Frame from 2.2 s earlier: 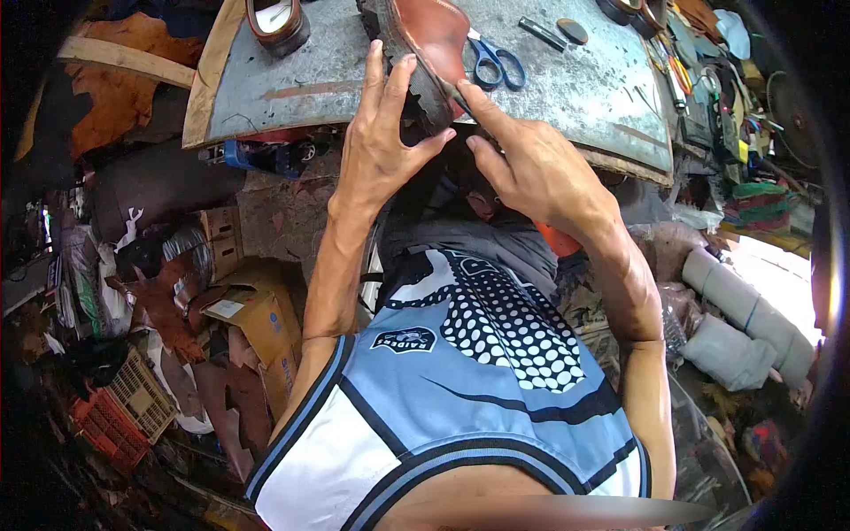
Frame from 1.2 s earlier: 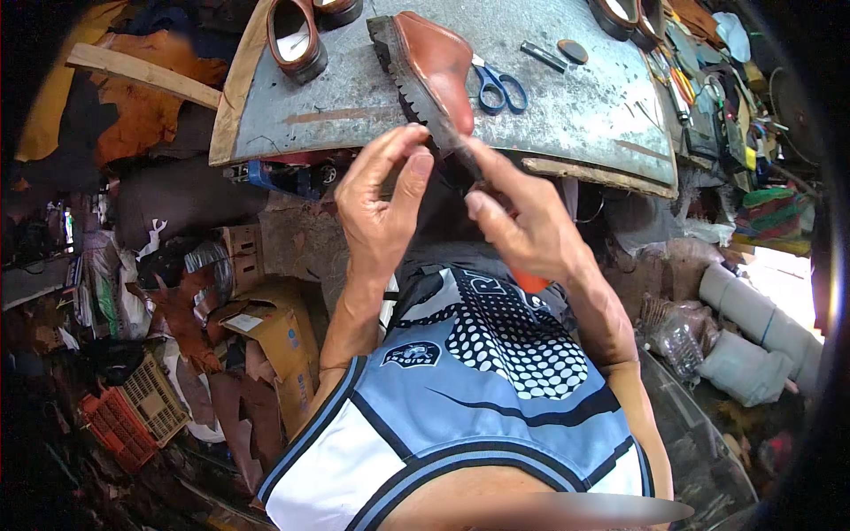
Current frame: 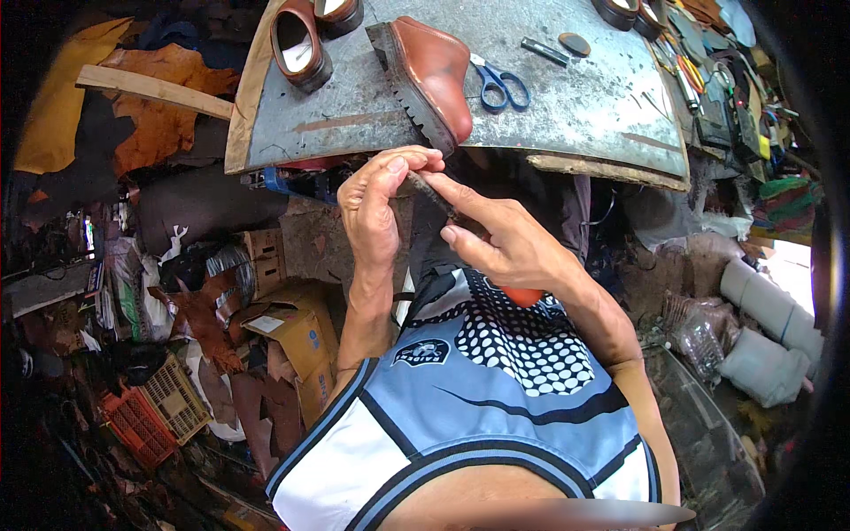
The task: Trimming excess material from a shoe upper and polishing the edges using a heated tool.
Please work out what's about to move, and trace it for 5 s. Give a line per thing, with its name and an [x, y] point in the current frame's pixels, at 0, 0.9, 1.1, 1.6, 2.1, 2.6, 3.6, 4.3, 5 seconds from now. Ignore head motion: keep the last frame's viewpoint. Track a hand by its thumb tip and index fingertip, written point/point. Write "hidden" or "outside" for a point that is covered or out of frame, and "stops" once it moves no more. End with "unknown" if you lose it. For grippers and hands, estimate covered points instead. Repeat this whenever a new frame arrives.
orange-handled heated tool: [515, 291] [517, 254] [541, 221] [549, 226] [550, 227] [548, 226] [551, 222] [553, 232] [557, 256]
left hand: [393, 166]/[423, 162] [368, 150]/[370, 136] [458, 150]/[383, 88] [479, 157]/[421, 89] stops
right hand: [449, 236]/[429, 170] [481, 195]/[460, 132] [488, 136]/[472, 85] [498, 140]/[490, 101] [494, 143]/[484, 102] [492, 143]/[478, 96] [489, 140]/[479, 99] [490, 150]/[484, 105] [498, 178]/[489, 123]

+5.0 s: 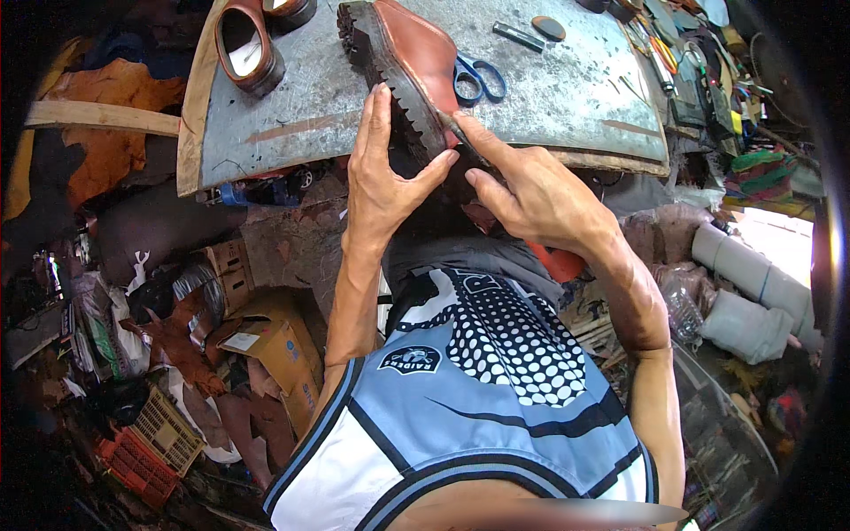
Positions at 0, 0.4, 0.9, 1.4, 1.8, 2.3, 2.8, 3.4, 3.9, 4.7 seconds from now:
brown leather shoe with black sole: [409, 73] [408, 72] [406, 70] [406, 72] [408, 73] [393, 57] [406, 58] [413, 65] [409, 61] [408, 58]
orange-handled heated tool: [547, 258] [532, 255] [535, 275] [528, 282] [524, 272] [525, 269] [523, 269] [528, 272] stops
left hand: [450, 159]/[384, 86] [447, 157]/[381, 86] [442, 161]/[369, 83] [444, 168]/[364, 88] [424, 172]/[373, 82] [415, 133]/[343, 41] [426, 135]/[356, 38] [432, 139]/[372, 41] [433, 135]/[361, 33] [400, 82]/[337, 27]
right hand: [480, 179]/[465, 118] [467, 173]/[462, 116] [473, 199]/[468, 133] [470, 208]/[466, 145] [464, 202]/[458, 136] [451, 188]/[443, 111] [457, 178]/[452, 96] [464, 178]/[459, 99] [462, 184]/[463, 102] [459, 176]/[459, 84]

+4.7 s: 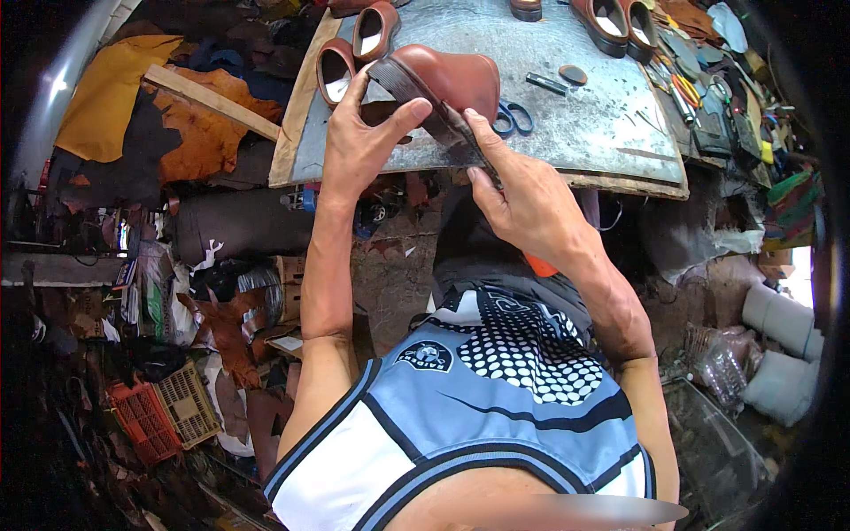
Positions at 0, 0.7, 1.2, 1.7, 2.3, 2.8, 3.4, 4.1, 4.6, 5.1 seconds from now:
brown leather shoe with black sole: [441, 93] [420, 73] [418, 69] [439, 75] [435, 68] [420, 56] [418, 54] [419, 52] [427, 61] [449, 97]
orange-handled heated tool: [537, 264] [519, 216] [521, 205] [560, 206] [544, 223] [511, 183] [513, 180] [511, 178] [536, 198] [535, 227]
left hand: [430, 105]/[396, 71] [383, 66]/[378, 65] [393, 65]/[389, 63] [438, 79]/[416, 61] [411, 56]/[400, 56] [381, 33]/[385, 51] [374, 28]/[382, 49] [368, 15]/[379, 56] [390, 28]/[374, 32] [407, 42]/[417, 58]
right hand: [476, 176]/[475, 109] [453, 135]/[444, 72] [448, 124]/[432, 58] [473, 107]/[448, 41] [472, 136]/[463, 72] [449, 108]/[441, 52] [448, 108]/[440, 51] [457, 112]/[450, 60] [478, 132]/[468, 84] [481, 150]/[477, 104]

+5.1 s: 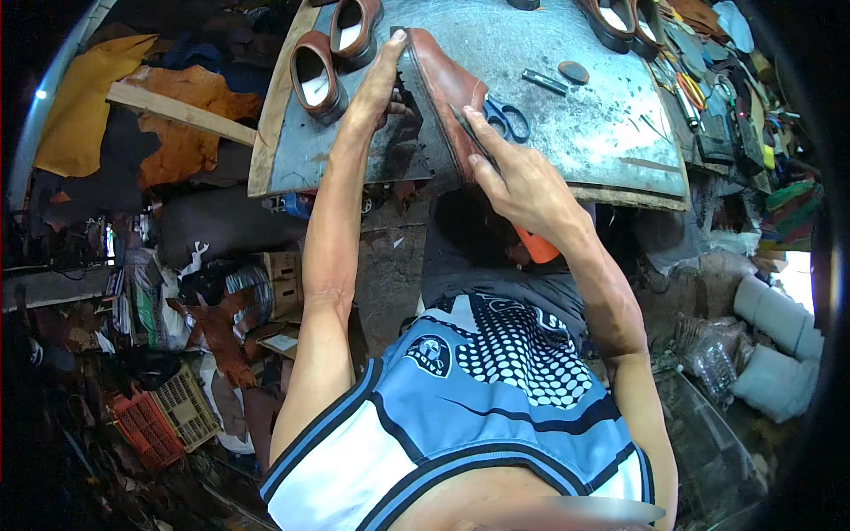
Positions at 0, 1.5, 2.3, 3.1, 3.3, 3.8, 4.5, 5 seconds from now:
brown leather shoe with black sole: [441, 96] [449, 107] [452, 121] [456, 121] [455, 124] [459, 122] [446, 128] [450, 119]
orange-handled heated tool: [533, 243] [534, 243] [537, 193] [542, 270] [542, 283] [543, 255] [537, 306] [523, 284]
left hand: [396, 38]/[406, 51] [414, 49]/[403, 49] [421, 51]/[436, 55] [409, 67]/[423, 55] [409, 55]/[421, 50] [410, 50]/[421, 56] [391, 55]/[401, 69] [404, 57]/[412, 75]
right hand: [477, 160]/[473, 108] [473, 162]/[466, 119] [474, 112]/[468, 72] [483, 193]/[475, 143] [484, 207]/[478, 155] [481, 179]/[471, 130] [478, 232]/[468, 177] [484, 243]/[477, 185]

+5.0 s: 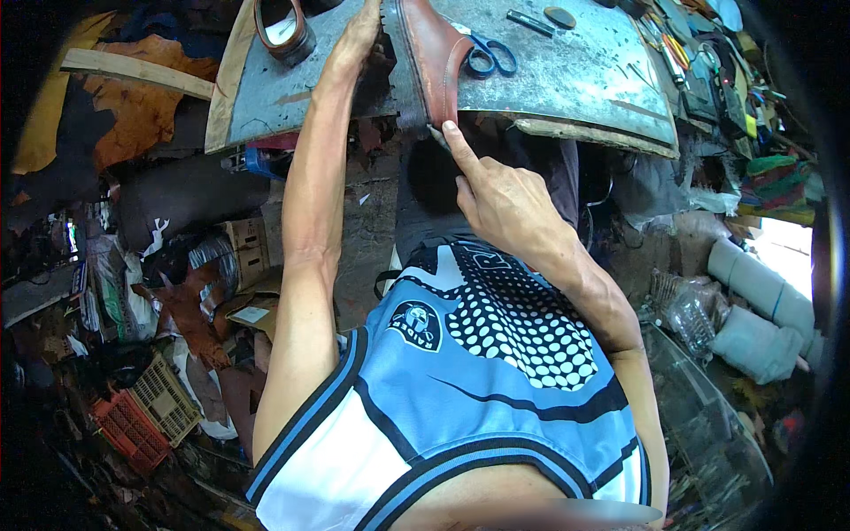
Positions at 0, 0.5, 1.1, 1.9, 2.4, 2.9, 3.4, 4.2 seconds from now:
brown leather shoe with black sole: [428, 53] [410, 51] stops
orange-handled heated tool: [511, 231] [516, 256] [491, 230] [494, 222] [466, 229] [468, 234] [472, 231] [484, 232]
left hand: outside/[382, 15] [308, 1]/[320, 22] [447, 162]/[463, 155] [423, 157]/[443, 171] [427, 159]/[440, 159] [408, 149]/[428, 154] [375, 144]/[402, 146] [259, 153]/[263, 155]
right hand: [466, 187]/[457, 124] [476, 183]/[473, 144] [463, 216]/[460, 181] [471, 220]/[467, 188] [447, 226]/[442, 184] [448, 224]/[426, 201] [451, 222]/[427, 198] [468, 234]/[456, 185]

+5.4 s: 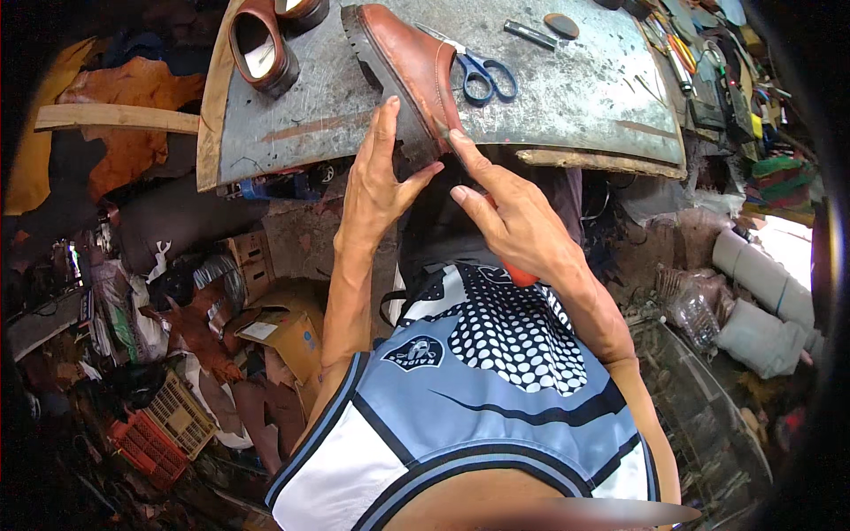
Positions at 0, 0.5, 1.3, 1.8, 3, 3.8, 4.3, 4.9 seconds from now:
brown leather shoe with black sole: [406, 74] [414, 76] [412, 73] [411, 73] [410, 76] [394, 38] [390, 34] [373, 42]
orange-handled heated tool: [514, 269] [515, 282] [520, 265] [525, 257] [512, 289] [518, 264] [523, 261] [515, 230]
left hand: [436, 166]/[392, 97] [438, 164]/[395, 94] [439, 162]/[400, 95] [438, 162]/[405, 99] [426, 151]/[385, 86] [411, 94]/[332, 24] [371, 52]/[328, 33] [289, 21]/[319, 32]
right hand: [463, 194]/[462, 130] [466, 214]/[468, 152] [459, 184]/[460, 123] [459, 171]/[462, 121] [463, 213]/[470, 155] [449, 164]/[457, 77] [450, 159]/[457, 64] [443, 146]/[441, 83]

